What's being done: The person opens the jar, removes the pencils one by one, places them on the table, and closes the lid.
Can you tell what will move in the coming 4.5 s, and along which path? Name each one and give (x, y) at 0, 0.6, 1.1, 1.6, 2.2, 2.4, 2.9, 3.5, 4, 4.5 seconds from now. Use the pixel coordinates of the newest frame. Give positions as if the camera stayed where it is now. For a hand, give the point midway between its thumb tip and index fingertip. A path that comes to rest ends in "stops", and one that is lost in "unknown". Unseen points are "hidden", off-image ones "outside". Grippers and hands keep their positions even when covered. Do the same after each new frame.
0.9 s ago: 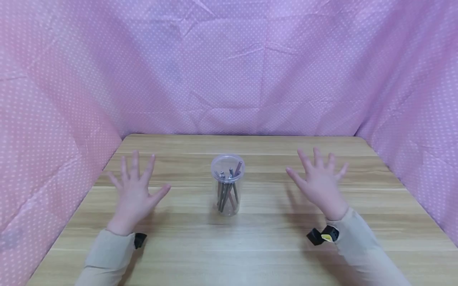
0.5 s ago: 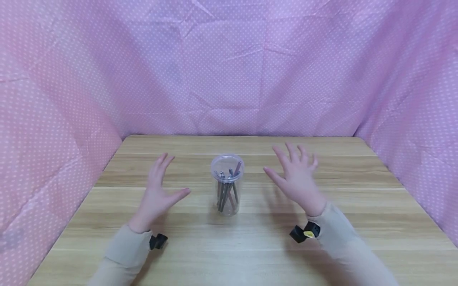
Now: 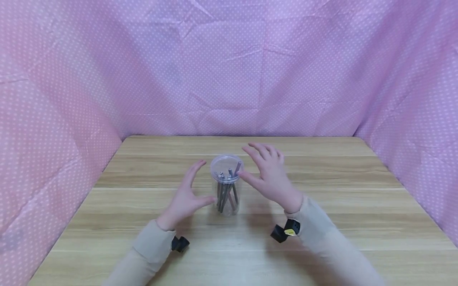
left hand: (209, 180) (224, 182) (225, 183) stops
right hand: (238, 161) (223, 169) stops

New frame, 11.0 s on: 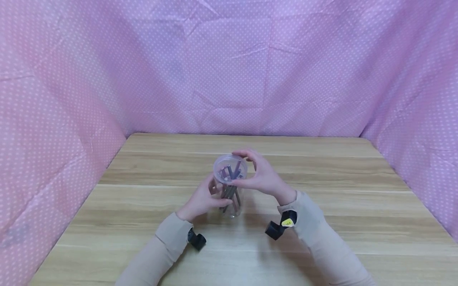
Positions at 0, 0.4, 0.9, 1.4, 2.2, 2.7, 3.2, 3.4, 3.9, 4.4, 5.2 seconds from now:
clear round plastic lid: (230, 168) (230, 167) (231, 168) (231, 170) (229, 169) (230, 169) (229, 166) (228, 166) (239, 162) (256, 168) (268, 184)
right hand: (230, 168) (231, 166) (227, 165) (232, 169) (229, 169) (230, 168) (228, 166) (228, 165) (240, 164) (257, 168) (269, 184)

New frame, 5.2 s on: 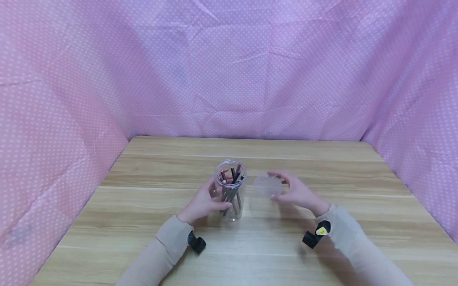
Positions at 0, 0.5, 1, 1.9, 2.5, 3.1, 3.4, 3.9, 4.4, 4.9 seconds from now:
clear round plastic lid: (268, 186) (263, 201) (258, 204) stops
right hand: (269, 186) (264, 199) (259, 204) (258, 207) (261, 195) (259, 181) (255, 175) (243, 176) (240, 182) (239, 182)

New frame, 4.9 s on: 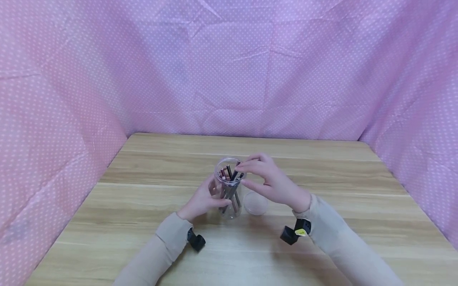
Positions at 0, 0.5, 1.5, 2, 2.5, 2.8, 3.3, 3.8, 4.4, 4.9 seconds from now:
dark blue pencil with white eraser: hidden hidden hidden (229, 178) (232, 163) (241, 150) (257, 139) (266, 147) (276, 161) (284, 182)
right hand: (237, 178) (231, 169) (222, 170) (225, 161) (238, 136) (255, 119) (283, 111) (287, 125) (290, 136) (286, 151)

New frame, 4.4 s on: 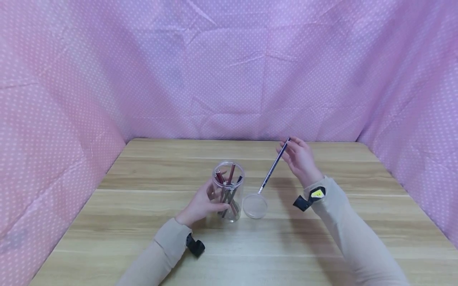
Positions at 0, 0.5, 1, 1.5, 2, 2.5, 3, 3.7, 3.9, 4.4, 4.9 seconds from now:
dark blue pencil with white eraser: (275, 164) (282, 185) (283, 194) (275, 197) (275, 198) (273, 200) stops
right hand: (288, 139) (284, 154) (279, 162) (271, 168) (271, 171) (267, 174) (265, 176) (264, 177) (264, 176) (264, 172) (255, 173)

